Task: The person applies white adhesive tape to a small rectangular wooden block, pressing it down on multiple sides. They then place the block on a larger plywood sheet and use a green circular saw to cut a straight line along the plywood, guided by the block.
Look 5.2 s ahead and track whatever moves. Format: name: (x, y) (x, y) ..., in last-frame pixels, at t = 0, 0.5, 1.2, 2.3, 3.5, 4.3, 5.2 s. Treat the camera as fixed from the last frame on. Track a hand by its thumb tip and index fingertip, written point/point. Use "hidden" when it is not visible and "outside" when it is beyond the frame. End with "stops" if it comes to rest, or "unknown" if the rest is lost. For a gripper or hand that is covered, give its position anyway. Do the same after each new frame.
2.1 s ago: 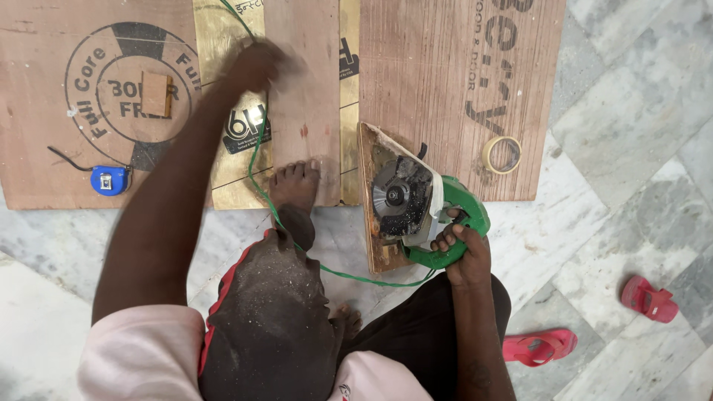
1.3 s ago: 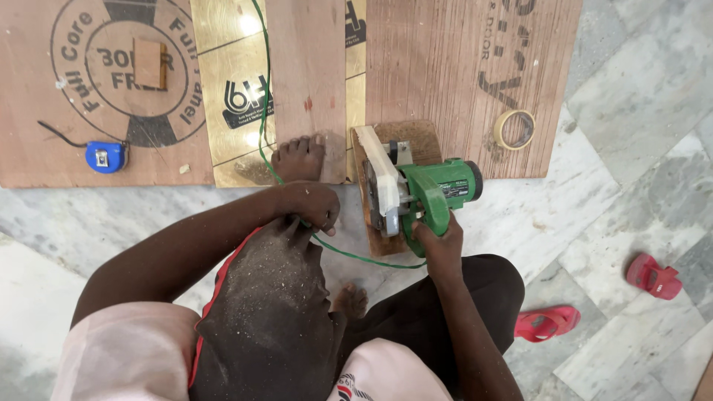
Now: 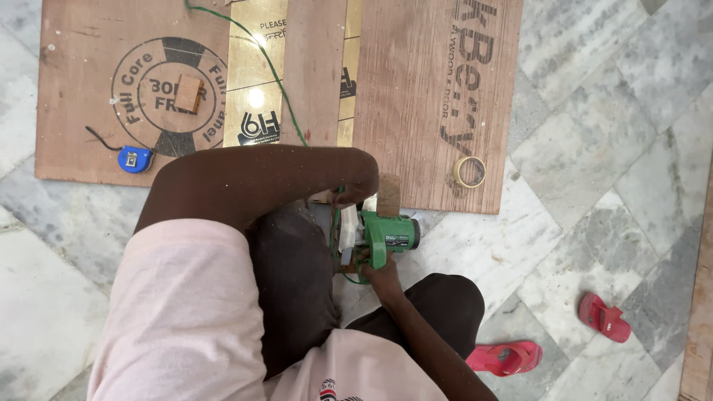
green circular saw: (375, 228) (375, 231) (375, 231) (373, 232) (374, 220) (374, 214) (374, 210)
left hand: (336, 198)/(341, 191) (325, 199)/(334, 192) (325, 194)/(336, 186) (329, 192)/(339, 182) (335, 172)/(339, 169) (334, 164)/(335, 161) (336, 159)/(336, 158)
right hand: (362, 268)/(364, 254) (361, 268)/(362, 256) (360, 267)/(364, 258) (361, 270)/(363, 263) (361, 261)/(362, 255) (361, 253)/(362, 248) (360, 243)/(361, 241)

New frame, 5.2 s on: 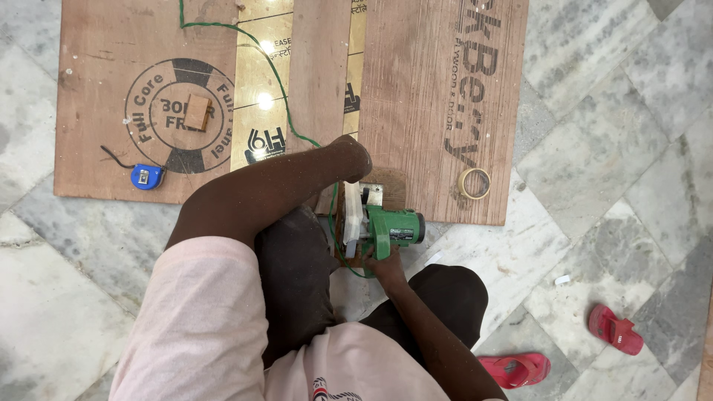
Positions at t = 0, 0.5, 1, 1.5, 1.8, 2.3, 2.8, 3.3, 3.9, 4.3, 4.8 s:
green circular saw: (379, 224) (379, 219) (379, 216) (380, 213) (379, 212) (379, 208) (380, 204) (380, 200) (380, 196) (381, 194) (381, 189)
left hand: (341, 175)/(341, 173) (339, 171)/(341, 168) (335, 167)/(336, 164) (334, 165)/(336, 163) (334, 166)/(337, 163) (333, 164)/(335, 161) (333, 158)/(337, 155) (332, 154)/(336, 153) (334, 145)/(340, 140) (336, 142)/(343, 134) (319, 161)/(343, 128)
right hand: (365, 256)/(367, 254) (365, 251)/(366, 250) (367, 247)/(370, 242) (367, 243)/(374, 236) (367, 241)/(373, 236) (368, 237)/(373, 232) (368, 234)/(372, 231) (368, 230)/(375, 226) (369, 226)/(371, 226) (369, 227)/(371, 222) (369, 222)/(371, 218)

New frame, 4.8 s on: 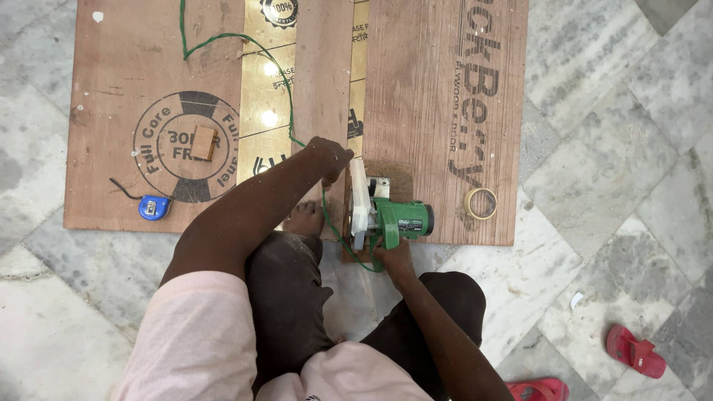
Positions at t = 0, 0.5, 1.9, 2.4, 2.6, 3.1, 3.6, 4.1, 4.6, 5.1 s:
green circular saw: (387, 214) (387, 210) (388, 200) (388, 198) (387, 197) (388, 193) (389, 188) (390, 183) (389, 180) (388, 176)
left hand: (323, 188)/(347, 154) (327, 186)/(345, 147) (320, 169)/(342, 148) (332, 154)/(336, 146) (329, 155)/(336, 145) (327, 157)/(335, 143) (325, 158)/(334, 137) (316, 169)/(331, 135) (313, 169)/(323, 143) (324, 164)/(332, 130)
right hand: (375, 247)/(376, 243) (375, 246)/(377, 240) (376, 236)/(378, 230) (376, 233)/(378, 225) (376, 232)/(378, 226) (376, 228)/(378, 223) (376, 225)/(379, 220) (377, 220)/(379, 215) (377, 216)/(379, 211) (378, 212)/(379, 207)

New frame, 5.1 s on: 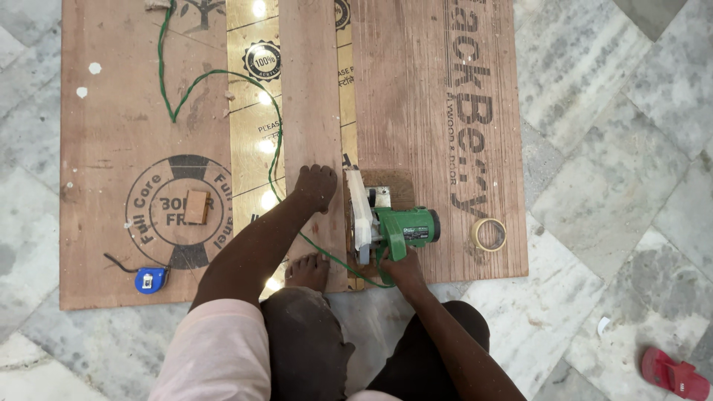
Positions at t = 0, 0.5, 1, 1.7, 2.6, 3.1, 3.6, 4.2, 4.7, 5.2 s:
green circular saw: (390, 223) (390, 219) (390, 216) (389, 212) (389, 205) (389, 200) (389, 195) (388, 192) (388, 189) (388, 185)
left hand: (323, 213)/(327, 177) (328, 217)/(328, 156) stops
right hand: (383, 262)/(384, 256) (382, 256)/(385, 252) (381, 254)/(384, 250) (381, 249)/(385, 245) (382, 243)/(383, 239) (377, 227)/(379, 234) (379, 223)/(380, 229) (380, 220)/(381, 228) (380, 216)/(381, 222) (380, 213)/(380, 219)

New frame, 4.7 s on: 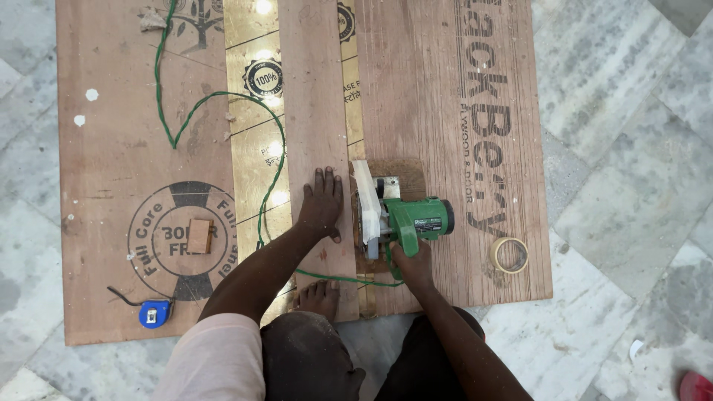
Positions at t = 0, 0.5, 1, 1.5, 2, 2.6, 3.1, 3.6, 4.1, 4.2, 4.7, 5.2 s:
green circular saw: (400, 215) (399, 210) (399, 206) (398, 202) (399, 198) (399, 189) (399, 185) (399, 180) (398, 176) (398, 174) (395, 167) (394, 165)
green power cord: (284, 151) (284, 151) (284, 151) (284, 151) (284, 151) (271, 185) (248, 176) (263, 155) (265, 148) stops
left hand: (337, 241)/(335, 177) (336, 243)/(335, 177) (337, 242)/(336, 176) (338, 242)/(336, 177) (338, 242)/(335, 177) (331, 276)/(331, 254) (313, 240)/(319, 234) (284, 198)/(291, 182) (328, 170)/(324, 107) (327, 166)/(326, 102) (328, 159)/(328, 88) (329, 158)/(329, 89)
right hand: (392, 244)/(393, 250) (391, 241)/(392, 247) (390, 236)/(391, 241) (389, 231)/(390, 236) (390, 226)/(391, 231) (389, 218)/(390, 225) (389, 213)/(390, 219) (390, 210)/(389, 215) (389, 208)/(391, 210) (388, 207)/(390, 209) (386, 204)/(389, 205) (384, 201)/(388, 200)

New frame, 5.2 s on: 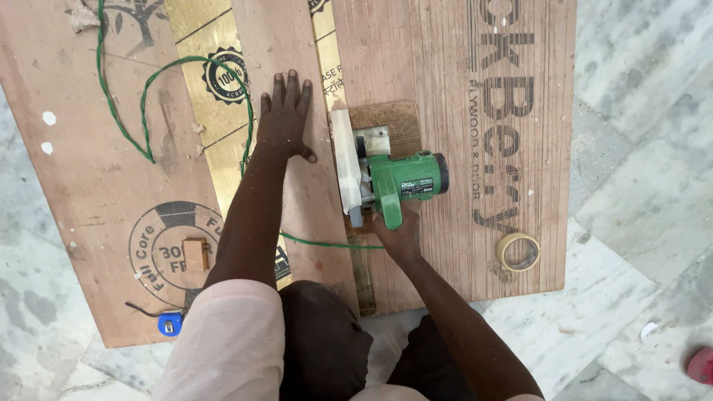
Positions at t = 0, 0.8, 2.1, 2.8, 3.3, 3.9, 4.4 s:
green circular saw: (385, 172) (384, 161) (380, 141) (379, 122) (379, 116) (382, 104) (380, 99)
left hand: (315, 162)/(305, 80) (315, 162)/(306, 80) (317, 165)/(307, 84) (313, 161)/(306, 79) (313, 160)/(307, 80) (390, 115)/(386, 84) (419, 126)/(414, 122)
right hand: (375, 216)/(379, 213) (374, 206)/(377, 206) (372, 183)/(375, 181) (369, 166)/(373, 166) (369, 160)/(373, 156) (370, 150)/(374, 147) (365, 145)/(378, 128)

